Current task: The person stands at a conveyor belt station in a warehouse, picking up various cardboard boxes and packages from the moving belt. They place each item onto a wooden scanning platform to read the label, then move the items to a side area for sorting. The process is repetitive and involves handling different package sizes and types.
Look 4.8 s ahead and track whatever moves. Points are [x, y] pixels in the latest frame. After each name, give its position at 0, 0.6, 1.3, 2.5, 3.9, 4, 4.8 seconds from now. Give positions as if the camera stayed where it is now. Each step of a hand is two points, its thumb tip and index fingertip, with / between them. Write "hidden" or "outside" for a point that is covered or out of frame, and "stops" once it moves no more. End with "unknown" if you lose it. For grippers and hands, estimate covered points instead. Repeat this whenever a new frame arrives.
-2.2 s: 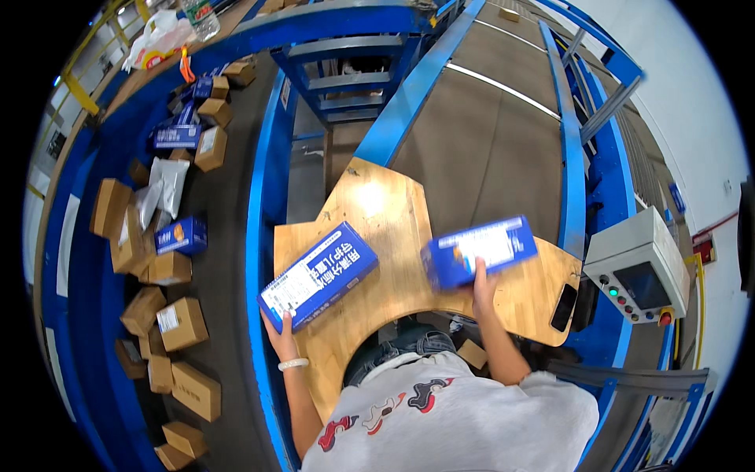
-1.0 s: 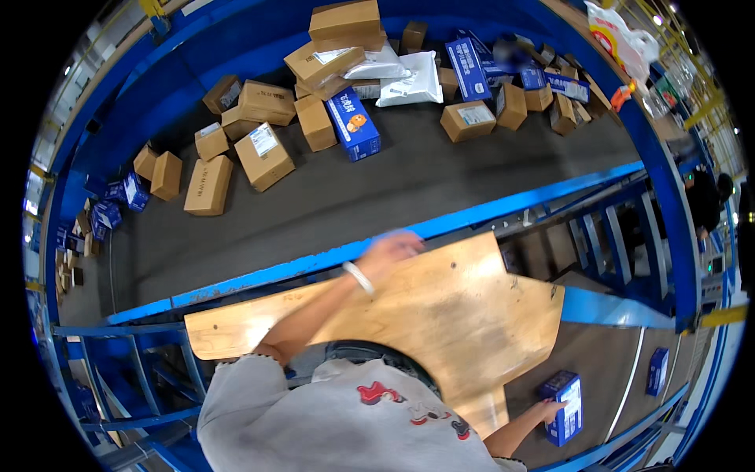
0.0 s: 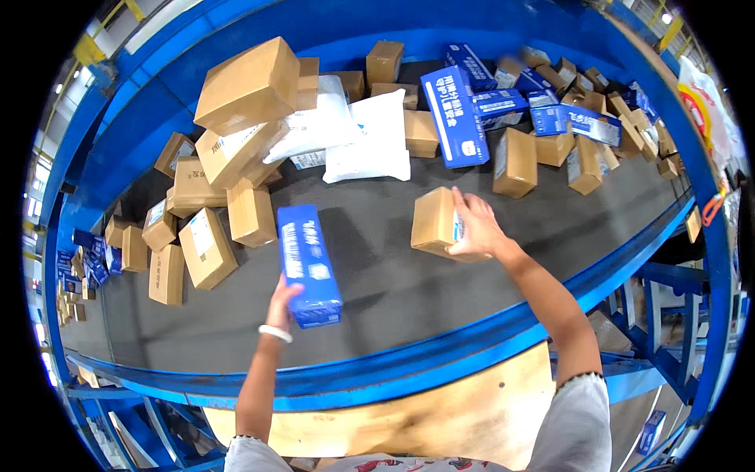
blue box with cartoon mascot: [309, 264] [566, 428] [592, 412] hidden hidden hidden hidden
small labeled cardboard box: [448, 223] outside [612, 470] [697, 385] hidden hidden hidden
oblong labeled cardboard box: [585, 165] [585, 165] [585, 165] [585, 165] [632, 362] [634, 359] [596, 426]
small labeled cardboard box: hidden [619, 179] [619, 179] [619, 179] [646, 421] [645, 422] [704, 383]
left hand: [295, 288]/[295, 268] [506, 389]/[519, 395] [562, 374]/[571, 336] [567, 244]/[552, 218] [626, 360]/[640, 362] [631, 361]/[645, 355] [633, 403]/[641, 389]
right hand: [455, 251]/[459, 188] outside [594, 465]/[582, 463] [657, 332]/[656, 331] [614, 433]/[600, 432] [620, 432]/[608, 429] [624, 420]/[614, 418]

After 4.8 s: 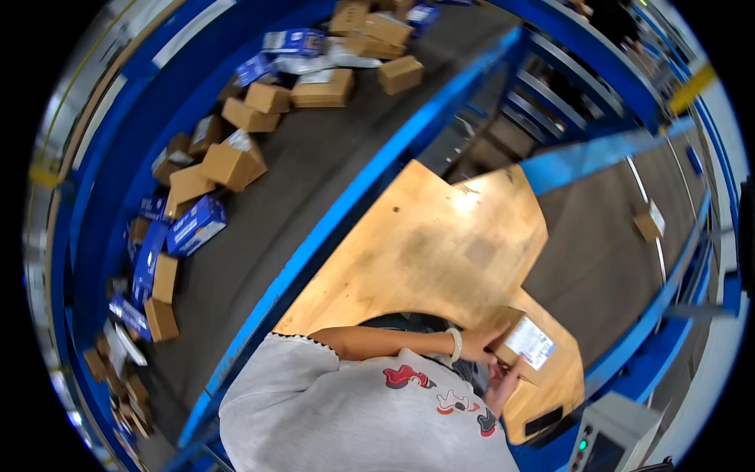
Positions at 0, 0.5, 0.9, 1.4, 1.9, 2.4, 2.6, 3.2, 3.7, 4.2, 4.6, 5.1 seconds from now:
oblong labeled cardboard box: [525, 345] [617, 231] [617, 231] [617, 231] [617, 231] [617, 231] [617, 231] hidden hidden hidden hidden hidden
small taped cardboard box: [401, 74] [401, 74] [401, 74] [385, 83] [536, 125] [570, 228] [579, 240] [594, 160] [635, 67] [635, 67] [635, 67] hidden
flat printed cardboard box: [322, 88] [322, 88] [322, 88] [323, 81] [353, 57] [537, 51] [560, 106] [542, 88] [543, 79] [588, 187] [692, 121] [692, 121]
long blue printed box: hidden [429, 25] [429, 25] [429, 25] [429, 25] [429, 25] [429, 25] [429, 25] [429, 25] [429, 25] [429, 25] [400, 41]
left hand: [493, 359]/[507, 316] [311, 213]/[314, 209] [315, 128]/[328, 144] [313, 111]/[321, 127] [313, 98]/[317, 108] [452, 87]/[457, 94] [519, 111]/[517, 108] [512, 126]/[503, 114] [510, 114]/[507, 105] [547, 150]/[551, 152] [506, 76]/[506, 76] [388, 55]/[378, 36]
right hand: [525, 355]/[514, 352] [539, 176]/[542, 178] [409, 110]/[406, 83] [402, 87]/[387, 69] [542, 114]/[546, 119] [590, 234]/[566, 221] [604, 276]/[578, 268] [603, 211]/[594, 222] [555, 172]/[544, 178] [584, 177]/[591, 201] [599, 122]/[603, 131] [485, 40]/[491, 27]

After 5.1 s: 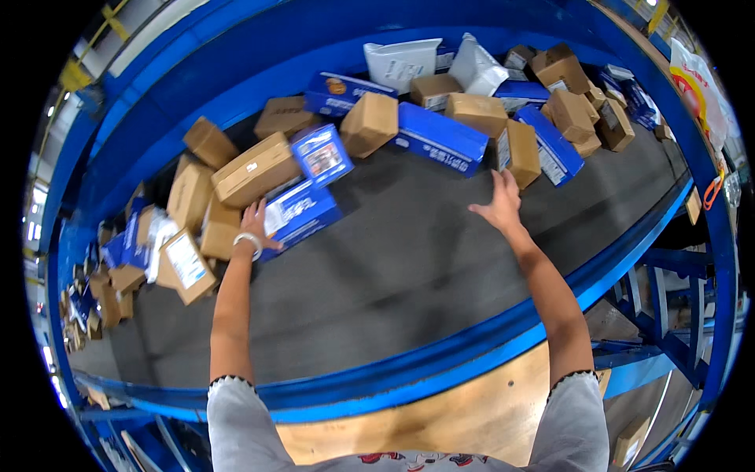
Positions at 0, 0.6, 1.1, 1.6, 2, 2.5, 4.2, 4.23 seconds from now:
long blue printed box: [295, 216] [365, 272] [455, 286] [622, 346] [630, 348] [633, 335] [720, 242] [720, 242]
long blue printed box: [439, 138] [460, 158] [640, 408] [603, 449] [619, 441] [684, 386] hidden hidden
left hand: [277, 249]/[261, 200] [348, 337]/[325, 285] [425, 291]/[420, 257] [606, 349]/[632, 325] [604, 348]/[626, 320] [619, 327]/[629, 291] [525, 114]/[509, 121] [525, 112]/[509, 119]
right hand: [472, 207]/[494, 168] [465, 169]/[469, 153] [624, 428]/[645, 390] outside [603, 433]/[593, 439] [617, 408]/[608, 404] [646, 183]/[635, 182] [651, 191]/[641, 189]

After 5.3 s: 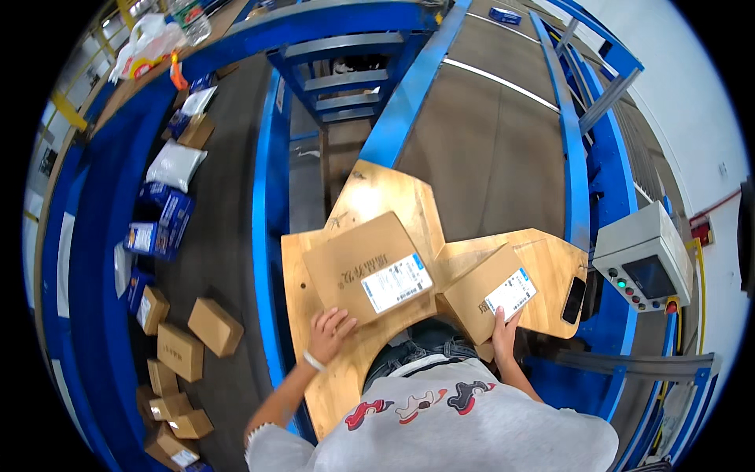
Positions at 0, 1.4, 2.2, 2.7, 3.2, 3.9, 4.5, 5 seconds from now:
flat printed cardboard box: [490, 293] [462, 54] hidden hidden hidden hidden hidden hidden
flat printed cardboard box: [368, 269] [481, 129] [481, 129] [481, 129] [481, 129] hidden hidden hidden
white padded mailer: [176, 165] [176, 165] [185, 177] [311, 94] [446, 109] [466, 16] stops
blue box with cartoon mascot: [151, 240] [151, 240] [148, 243] [185, 232] [347, 106] [355, 97] [482, 123] [499, 73]
left hand: [344, 333]/[352, 320] [221, 332]/[204, 344] [157, 265]/[172, 274] [191, 267]/[197, 267] [306, 107]/[310, 113] [325, 102]/[316, 98] [398, 98]/[396, 90] [259, 132]/[254, 135]
right hand: [500, 308]/[518, 301] [432, 112]/[433, 114] [194, 176]/[193, 183] [340, 88]/[341, 84] [454, 169]/[462, 143] [431, 101]/[439, 103] [465, 101]/[468, 110] [333, 61]/[330, 58]

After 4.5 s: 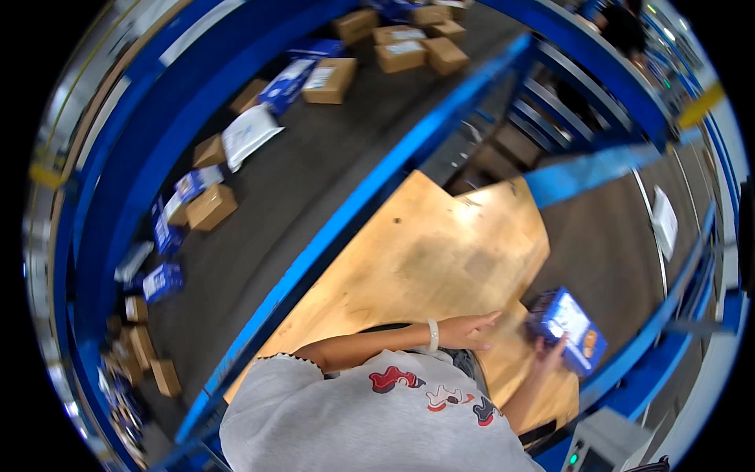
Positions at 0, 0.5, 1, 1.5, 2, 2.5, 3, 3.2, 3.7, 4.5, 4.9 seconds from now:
blue box with cartoon mascot: [569, 330] [634, 260] [634, 260] [634, 260] [634, 260] [634, 260] [634, 260] hidden hidden hidden hidden
small labeled cardboard box: [401, 55] [401, 55] [389, 66] [390, 78] [417, 54] [585, 201] [614, 215] [645, 207] [645, 207] hidden hidden
flat labeled cardboard box: [329, 80] [329, 80] [326, 90] [344, 86] [364, 77] [481, 66] [540, 138] [550, 134] [616, 231] [678, 180] [678, 180]
small taped cardboard box: [448, 31] [448, 31] [448, 31] [448, 31] [448, 31] [448, 31] [448, 31] [448, 31] [448, 31] [448, 31] [463, 47]
left hand: [487, 343]/[499, 306] [305, 209]/[299, 204] [314, 93]/[293, 100] [345, 101]/[330, 103] [338, 101]/[339, 107] [428, 79]/[431, 70] [518, 130]/[510, 112] [529, 128]/[521, 113] [604, 203]/[603, 187] [459, 83]/[428, 69] [451, 88]/[426, 69]
right hand: [567, 335]/[564, 332] [450, 156]/[449, 141] [410, 82]/[398, 55] [380, 86]/[406, 66] [415, 59]/[421, 62] [570, 246]/[593, 219] [613, 226]/[604, 227] [623, 217]/[612, 219] [617, 230]/[605, 233] [487, 61]/[488, 41] [471, 55]/[469, 41]

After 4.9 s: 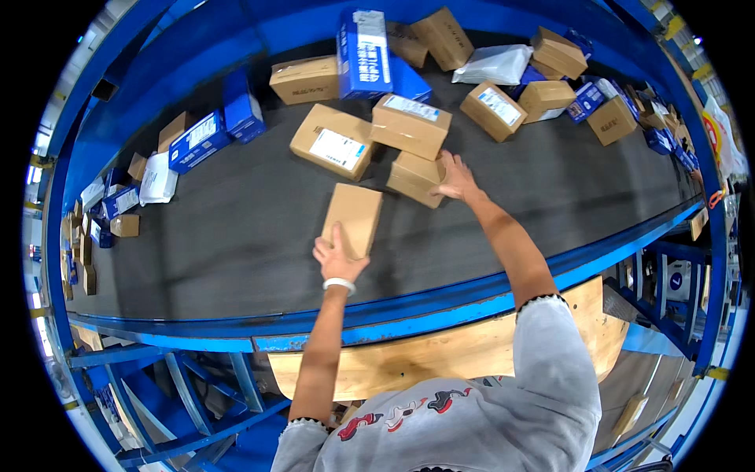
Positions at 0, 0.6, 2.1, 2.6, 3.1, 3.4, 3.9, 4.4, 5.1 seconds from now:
oblong cardboard box: [352, 221] [613, 312] [630, 391] [710, 375] stops
small taped cardboard box: [416, 178] [638, 375] [694, 362] [694, 362] hidden hidden hidden hidden hidden
flat printed cardboard box: [546, 100] [546, 100] [546, 100] [546, 100] [524, 98] [543, 119] [628, 212] [676, 299] [680, 298]
flat printed cardboard box: [611, 120] [611, 120] [611, 120] [611, 120] [599, 128] [600, 139] [681, 277] [646, 380] [646, 380]
left hand: [367, 260]/[335, 222] [584, 299]/[579, 316] [618, 393]/[625, 369] [572, 208]/[565, 194] [511, 106]/[509, 74] [523, 132]/[529, 108] [614, 215]/[607, 190] [678, 286]/[675, 280] [671, 289]/[674, 270]
right hand: [431, 189]/[443, 150] [623, 398]/[627, 387] [624, 390]/[614, 381] [671, 272]/[670, 268] [600, 128]/[613, 113] [612, 146]/[619, 133] [694, 295]/[704, 286] [637, 410]/[637, 418] [665, 365]/[661, 362]

